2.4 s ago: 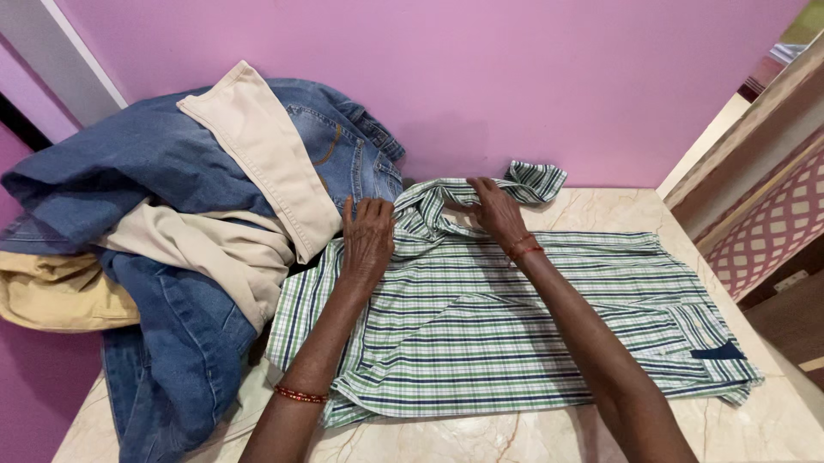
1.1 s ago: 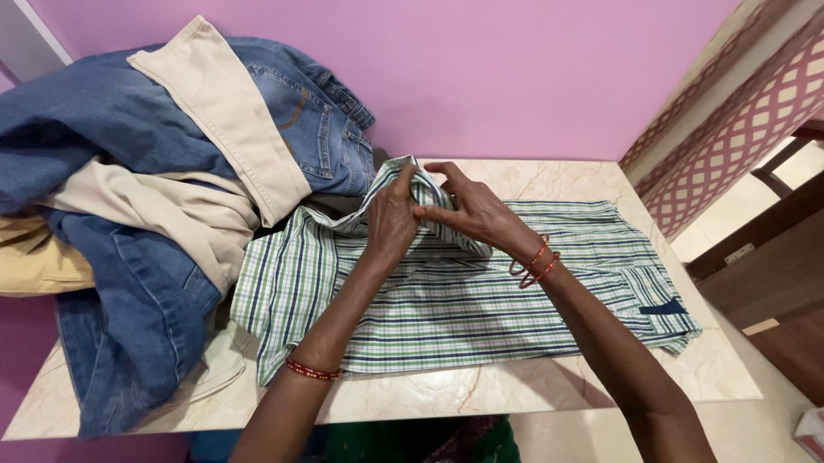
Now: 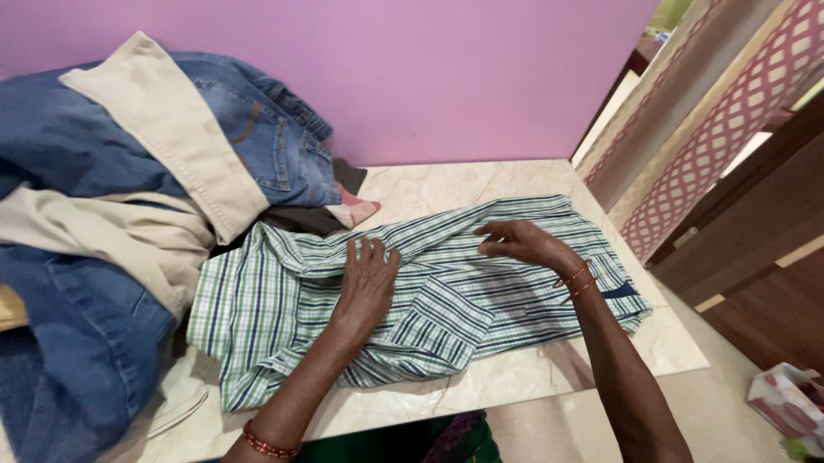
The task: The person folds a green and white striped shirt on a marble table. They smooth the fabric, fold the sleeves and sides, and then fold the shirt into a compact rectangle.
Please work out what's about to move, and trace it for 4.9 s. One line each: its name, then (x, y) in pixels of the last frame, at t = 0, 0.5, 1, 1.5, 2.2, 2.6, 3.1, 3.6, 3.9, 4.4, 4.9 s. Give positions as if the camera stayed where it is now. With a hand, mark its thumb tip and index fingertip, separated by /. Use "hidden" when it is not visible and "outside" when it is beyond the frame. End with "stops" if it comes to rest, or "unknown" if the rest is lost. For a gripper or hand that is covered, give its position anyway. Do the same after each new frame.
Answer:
green and white striped shirt: (425, 293) (416, 286) (422, 303) (428, 302) (428, 292) (441, 273) (434, 266) (425, 269) (436, 270) (431, 265) (427, 267)
left hand: (392, 280)/(393, 249) (380, 269)/(389, 252) (374, 277)/(382, 266) (315, 230)/(304, 213) (280, 218)/(280, 219) (296, 207)/(296, 209) (347, 243)/(335, 236) (319, 249)/(331, 214) (354, 258)/(346, 237) (387, 195)/(378, 201) (398, 179)/(396, 155)
right hand: (484, 251)/(480, 236) (569, 202)/(574, 211) (613, 224)/(611, 218) (591, 224)/(606, 213) (577, 213)/(583, 212) (574, 208)/(580, 205) (467, 340)/(447, 318) (515, 191)/(514, 204) (524, 160)/(513, 152) (463, 92)/(461, 85) (556, 242)/(549, 212)

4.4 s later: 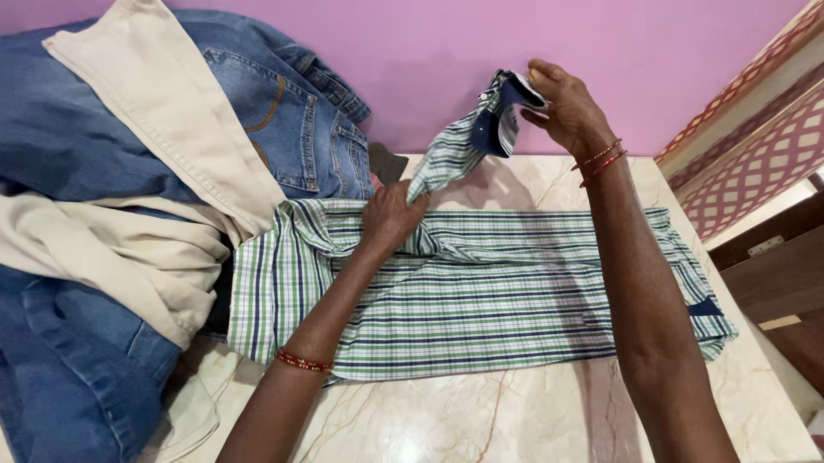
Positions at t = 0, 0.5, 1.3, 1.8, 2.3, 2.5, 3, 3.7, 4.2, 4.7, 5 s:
green and white striped shirt: (470, 289) (465, 295) (465, 307) (465, 307) (465, 307) (465, 307) (465, 307) (471, 303) (480, 301) (468, 300) (464, 296)
left hand: (424, 200)/(412, 204) (440, 185)/(440, 155) outside/(423, 460) outside outside outside outside (395, 275)/(410, 259) (412, 253)/(409, 258) (410, 260)/(414, 262) (414, 268)/(419, 277)
right hand: (533, 79)/(529, 68) (625, 275)/(619, 235) (640, 268)/(634, 248) (647, 261)/(637, 244) (646, 265)/(636, 248) (648, 264)/(636, 247) (645, 274)/(635, 257) (577, 277)/(568, 261) (476, 268)/(470, 254) (651, 266)/(645, 257) (688, 271)/(685, 260)

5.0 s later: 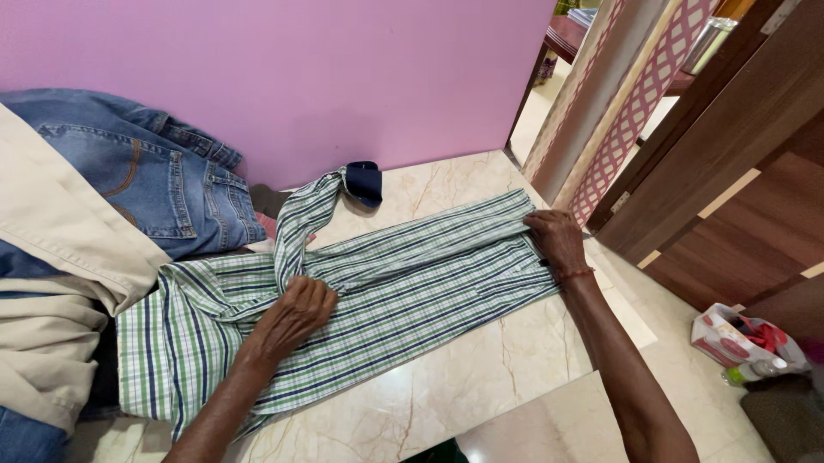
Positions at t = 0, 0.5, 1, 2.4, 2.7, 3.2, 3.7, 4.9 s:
green and white striped shirt: (360, 302) (366, 313) (381, 296) (370, 308) (368, 311) (363, 310) (366, 310) (350, 315)
left hand: (304, 290)/(312, 295) (272, 311)/(273, 277) (252, 327)/(249, 323) (259, 339)/(266, 328) (261, 338)/(265, 333) (254, 340)/(262, 329) (265, 264)/(255, 278) (306, 262)/(292, 259)
right hand: (531, 228)/(526, 221) (465, 240)/(455, 223) (287, 225)/(300, 243) (323, 324)/(315, 291) (433, 269)/(430, 245) (542, 274)/(566, 248) (524, 218)/(526, 204) (501, 228)/(494, 210)

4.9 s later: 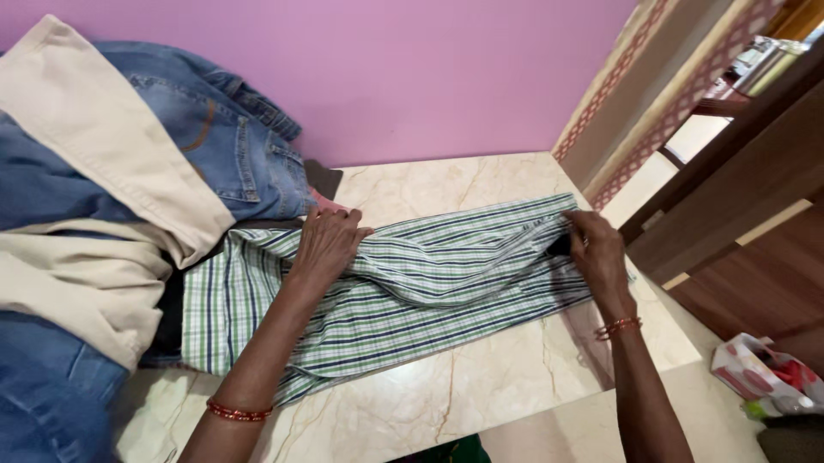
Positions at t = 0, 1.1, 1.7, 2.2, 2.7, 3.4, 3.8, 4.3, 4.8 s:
green and white striped shirt: (406, 289) (413, 280) (403, 286) (405, 283) (413, 284) (432, 280) (434, 280) (433, 289) (438, 288)
left hand: (371, 230)/(357, 224) (409, 238)/(390, 232) (392, 242)/(378, 238) (380, 216)/(371, 216) (385, 222)/(374, 222) (308, 241)/(301, 232) (320, 219)/(322, 218) (442, 288)/(400, 284) (410, 269)/(388, 272)
right hand: (572, 230)/(567, 210) (614, 241)/(616, 199) (620, 187)/(630, 175) (625, 195)/(609, 205) (613, 221)/(617, 212) (433, 224)/(432, 218) (434, 215)/(438, 201) (443, 259)/(436, 247) (449, 263)/(434, 240)

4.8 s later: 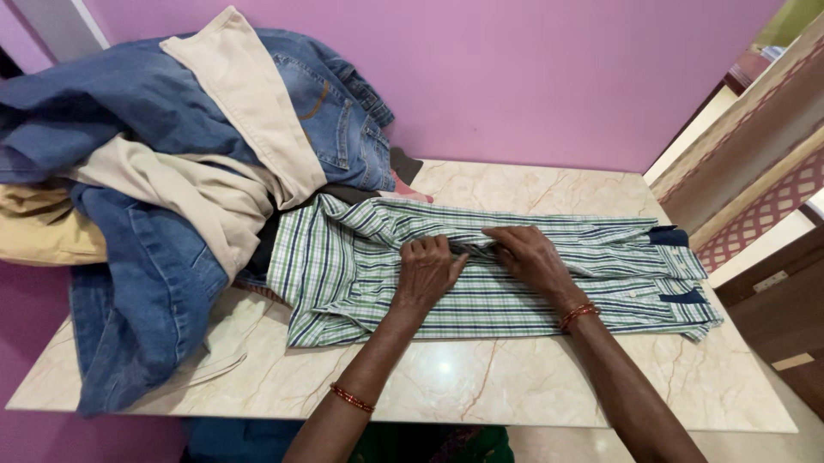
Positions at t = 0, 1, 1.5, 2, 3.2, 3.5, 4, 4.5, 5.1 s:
green and white striped shirt: (483, 275) (488, 269) (483, 267) (483, 277) (483, 287) (483, 287) (476, 271) (477, 274) (465, 270)
left hand: (459, 253)/(438, 252) (373, 227)/(359, 211) (348, 192)/(352, 189) (363, 193)/(363, 193) (581, 382)/(583, 367) (578, 396)/(550, 353) (469, 232)/(460, 229) (464, 247)/(455, 226) (465, 240)/(451, 227)
right hand: (497, 253)/(485, 229) (527, 256)/(524, 229) (451, 217)/(448, 212) (465, 236)/(464, 215) (622, 135)/(604, 117) (500, 178)/(482, 173) (474, 237)/(472, 224) (563, 241)/(565, 218) (640, 222)/(677, 217)

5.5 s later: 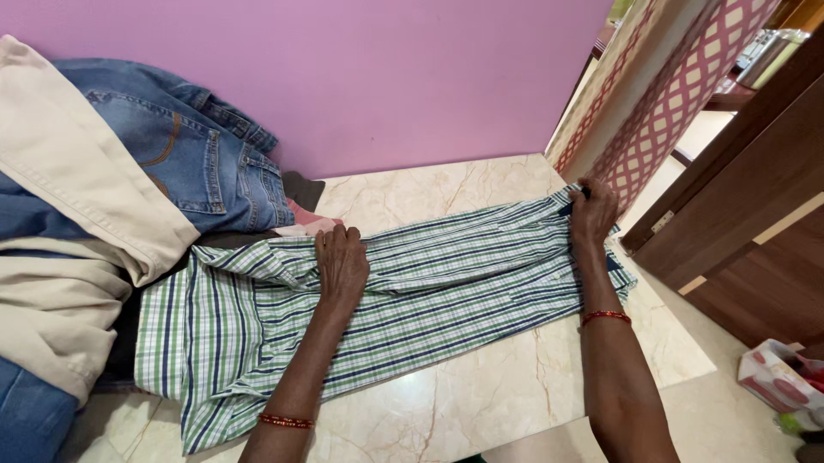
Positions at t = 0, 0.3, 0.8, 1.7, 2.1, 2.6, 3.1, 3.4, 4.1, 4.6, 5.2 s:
green and white striped shirt: (386, 302) (387, 306) (408, 296) (407, 301) (412, 305) (412, 304) (415, 308) (416, 307) (397, 296) stops
left hand: (359, 246)/(355, 243) (353, 245)/(355, 239) (401, 277)/(386, 254) (227, 259)/(227, 248) (305, 265)/(312, 250) (370, 321)/(363, 288) (390, 332)/(382, 294) (393, 304)/(388, 295) (392, 268)/(379, 249) (383, 264)/(366, 243) (414, 279)/(400, 251)
right hand: (574, 192)/(583, 183) (563, 199)/(580, 187) (458, 230)/(464, 210) (392, 303)/(380, 294) (390, 310)/(379, 303) (397, 298)/(397, 289) (418, 300)/(417, 285) (432, 308)/(430, 292) (478, 240)/(480, 218) (535, 202)/(548, 190) (560, 199)/(568, 191)

